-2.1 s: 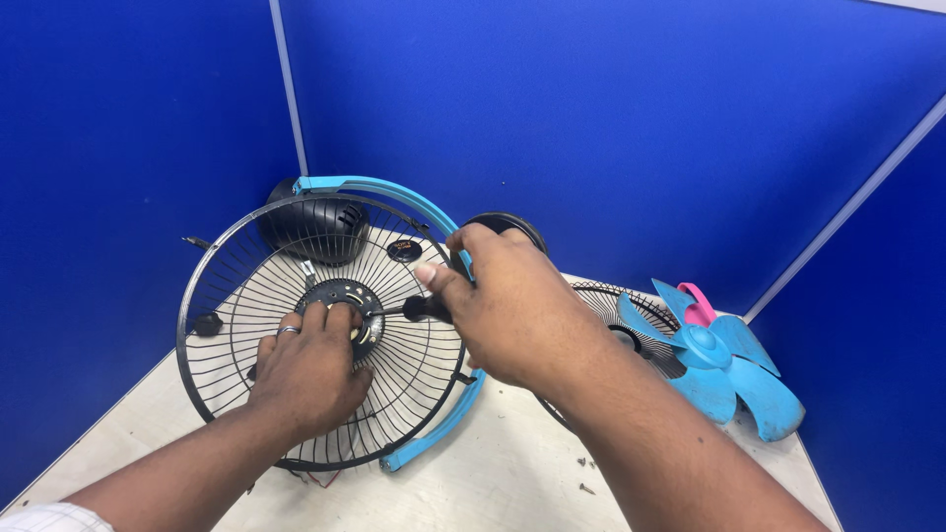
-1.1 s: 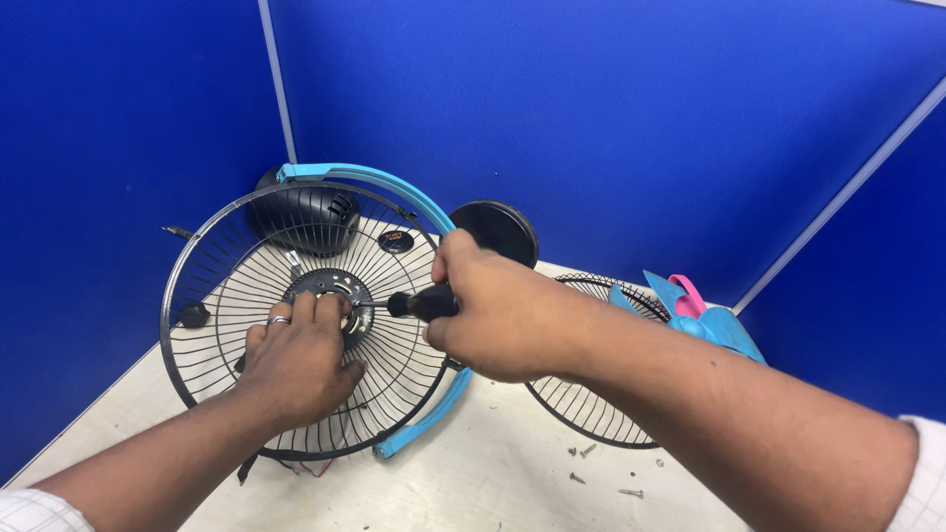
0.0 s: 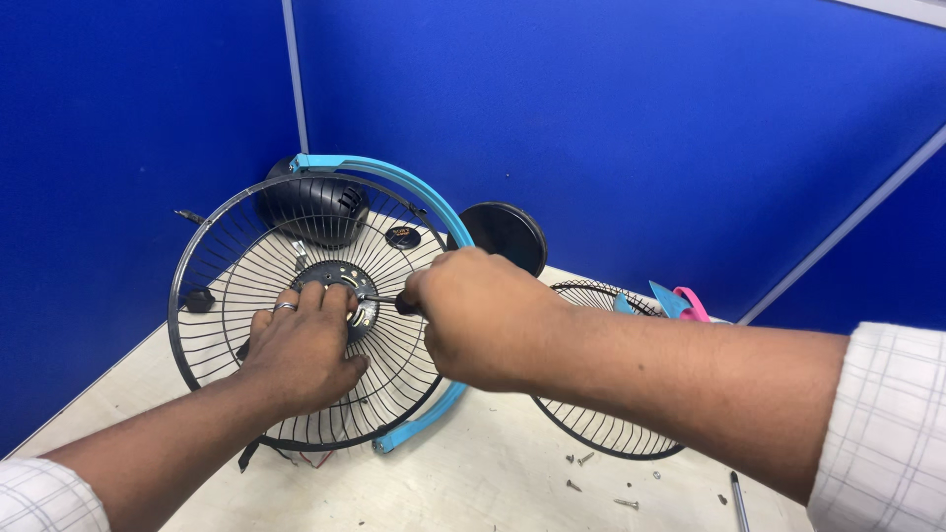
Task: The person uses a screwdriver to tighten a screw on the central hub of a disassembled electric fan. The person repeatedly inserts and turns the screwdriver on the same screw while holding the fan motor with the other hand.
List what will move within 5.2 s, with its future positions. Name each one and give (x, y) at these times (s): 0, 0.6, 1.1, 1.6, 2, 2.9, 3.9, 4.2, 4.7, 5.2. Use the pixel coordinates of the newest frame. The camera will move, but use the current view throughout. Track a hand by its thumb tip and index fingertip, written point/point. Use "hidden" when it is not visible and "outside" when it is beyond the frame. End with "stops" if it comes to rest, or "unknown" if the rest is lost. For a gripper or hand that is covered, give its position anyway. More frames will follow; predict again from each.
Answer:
black-handled screwdriver: (406, 303) (424, 296) (430, 294) (418, 305) (412, 282) (404, 295) (420, 294) (416, 295) (424, 291) (408, 296)
left hand: (355, 369)/(339, 308) (356, 369)/(342, 311) (346, 379)/(338, 311) (346, 375)/(336, 305) (345, 373)/(335, 309) (339, 375)/(331, 308) (333, 383)/(331, 311) (336, 374)/(329, 311) (327, 381)/(322, 308) (334, 385)/(327, 313)
right hand: (436, 319)/(396, 295) (457, 309)/(434, 294) (459, 276)/(460, 290) (449, 319)/(452, 318) (437, 272)/(437, 262) (448, 306)/(428, 296) (438, 279)/(440, 286) (447, 299)/(437, 290) (444, 265)/(457, 278) (445, 277)/(450, 290)

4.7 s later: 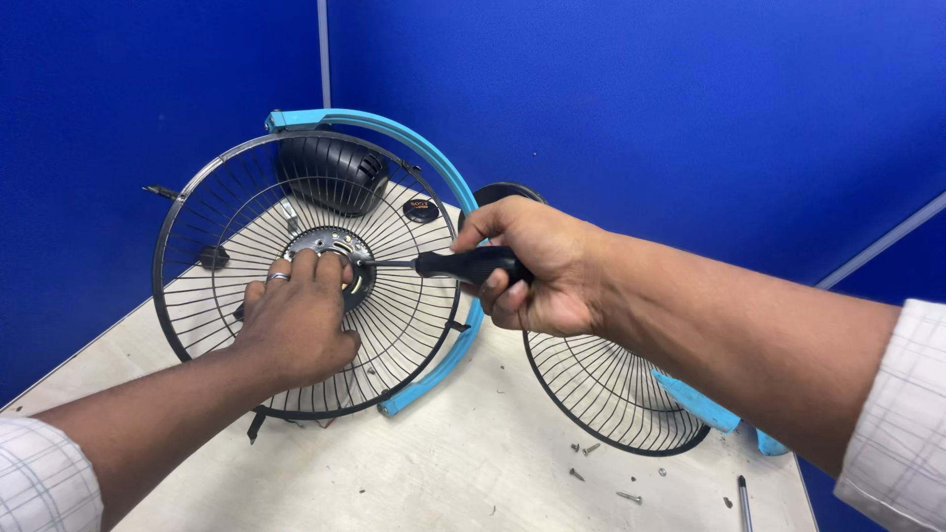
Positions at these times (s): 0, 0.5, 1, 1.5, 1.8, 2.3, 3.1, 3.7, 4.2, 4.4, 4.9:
black-handled screwdriver: (440, 265) (424, 268) (423, 263) (428, 266) (425, 271) (431, 264) (421, 267) (428, 267) (412, 257) (407, 269) (413, 260)
right hand: (463, 240)/(476, 254) (464, 252)/(467, 266) (454, 280)/(457, 269) (459, 280)/(466, 269) (440, 276)/(458, 275) (486, 285)/(484, 264) (453, 291)/(442, 261) (451, 240)/(461, 252) (432, 269)/(447, 267) (432, 261)/(447, 281) (452, 282)/(456, 264)

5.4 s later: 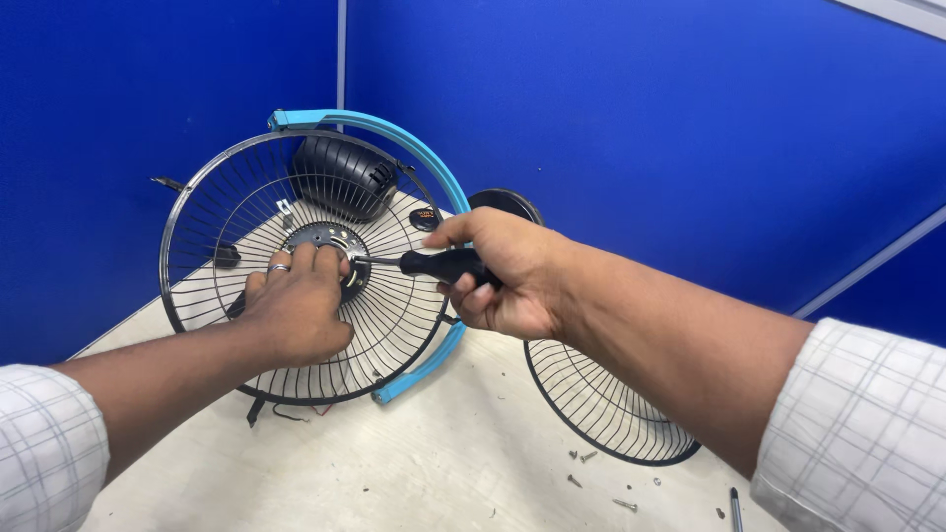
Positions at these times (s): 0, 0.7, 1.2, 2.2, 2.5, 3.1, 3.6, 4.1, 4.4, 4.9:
black-handled screwdriver: (423, 263) (421, 260) (414, 263) (405, 261) (403, 259) (411, 261) (429, 271) (401, 297) (397, 299) (369, 299)
left hand: (333, 336)/(333, 268) (327, 335)/(334, 267) (326, 341)/(340, 270) (329, 343)/(345, 271) (328, 347)/(343, 271) (322, 353)/(340, 274) (316, 309)/(337, 262) (332, 306)/(328, 259) (326, 303)/(320, 262) (307, 308)/(330, 271)
right hand: (440, 240)/(444, 262) (426, 241)/(434, 260) (435, 251)/(429, 277) (431, 264)/(433, 279) (422, 256)/(425, 264) (416, 243)/(429, 267) (435, 271)/(444, 276) (413, 297)/(420, 307) (420, 319)/(416, 317) (425, 329)/(424, 333)

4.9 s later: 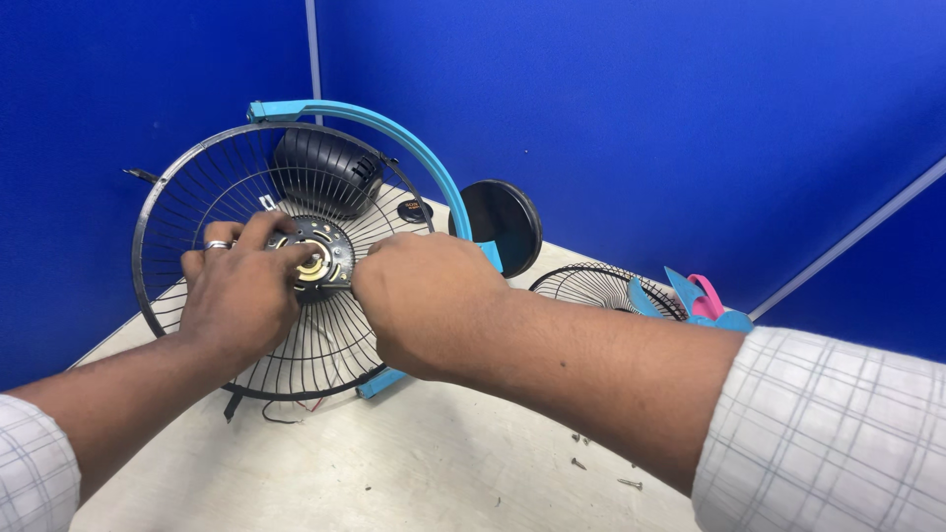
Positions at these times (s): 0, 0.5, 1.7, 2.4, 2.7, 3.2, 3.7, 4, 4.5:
black-handled screwdriver: (350, 285) (358, 281) (560, 436) (675, 504) (681, 505) (694, 507) (499, 353) (425, 312) (400, 249)
fan motor with black rear grille: (305, 259) (302, 252) (446, 323) stops
long silver screw: hidden hidden hidden (643, 516) (659, 521) (643, 505) (459, 375) (393, 340) (367, 271)
left hand: (293, 299)/(315, 261) (278, 302)/(311, 250) (516, 442)/(531, 414) (610, 520)/(610, 510) outside/(641, 527) (625, 505)/(624, 487) (455, 361)/(459, 373) (381, 327)/(392, 338) (261, 265)/(221, 237)
right hand: (409, 313)/(409, 318) (403, 304)/(396, 310) (550, 476)/(580, 453) outside outside (658, 526)/(682, 526) (469, 382)/(488, 372) (395, 350)/(419, 328) (373, 276)/(390, 266)

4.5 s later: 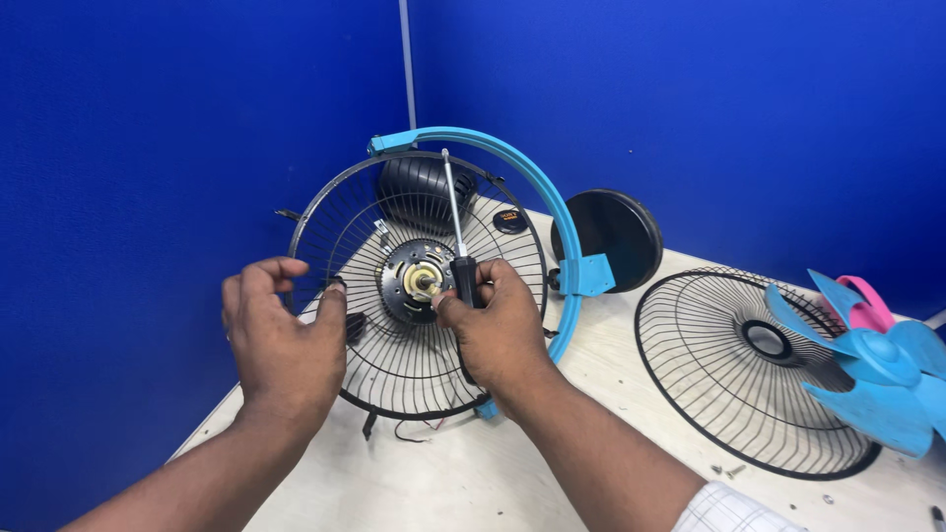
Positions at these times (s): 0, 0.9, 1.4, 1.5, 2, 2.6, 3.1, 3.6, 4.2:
black-handled screwdriver: (464, 269) (447, 235) (439, 231) (442, 230) (432, 225) (421, 228) (421, 241) (416, 238) (496, 259)
long silver screw: (433, 294) (424, 262) hidden hidden hidden hidden hidden hidden hidden
left hand: (336, 295)/(300, 272) (318, 267)/(326, 255) (327, 271)/(262, 226) (348, 279)/(308, 222) (419, 324)/(415, 274) (406, 322)/(408, 293) (403, 327)/(412, 290) (402, 327)/(410, 296) (400, 332)/(412, 287)
right hand: (439, 298)/(456, 287) (430, 262)/(452, 251) (423, 260)/(447, 251) (425, 257)/(449, 248) (426, 254)/(442, 239) (420, 247)/(438, 233) (421, 265)/(428, 254) (416, 260)/(431, 255) (484, 289)/(485, 279)

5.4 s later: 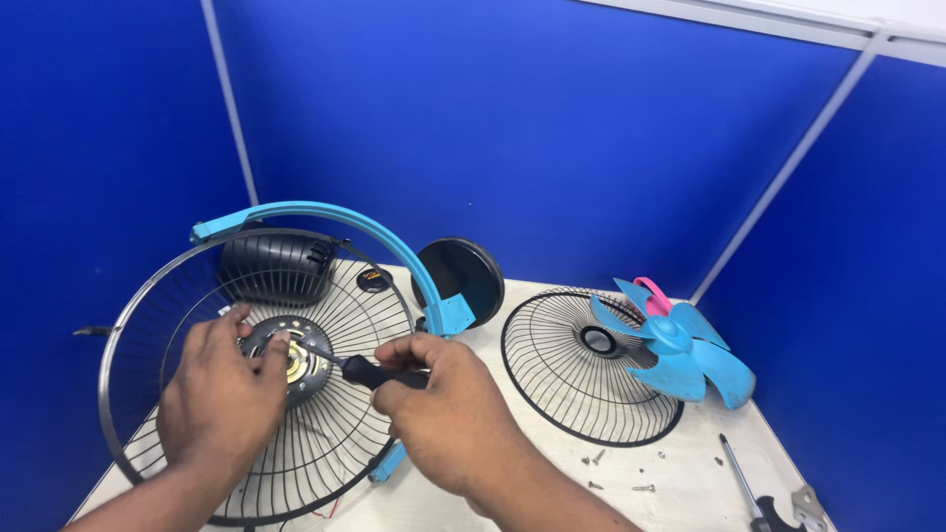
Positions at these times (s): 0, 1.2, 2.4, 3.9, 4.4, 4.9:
black-handled screwdriver: (359, 371) (368, 342) (354, 323) (352, 340) (340, 324) (335, 326)
left hand: (279, 344)/(236, 313) (284, 350)/(261, 330) (284, 352)/(271, 338) stops
right hand: (374, 394)/(380, 369) (396, 351)/(390, 335) (374, 338)/(376, 319) (376, 350)/(373, 333) (363, 308)/(363, 305) (363, 316)/(357, 312)

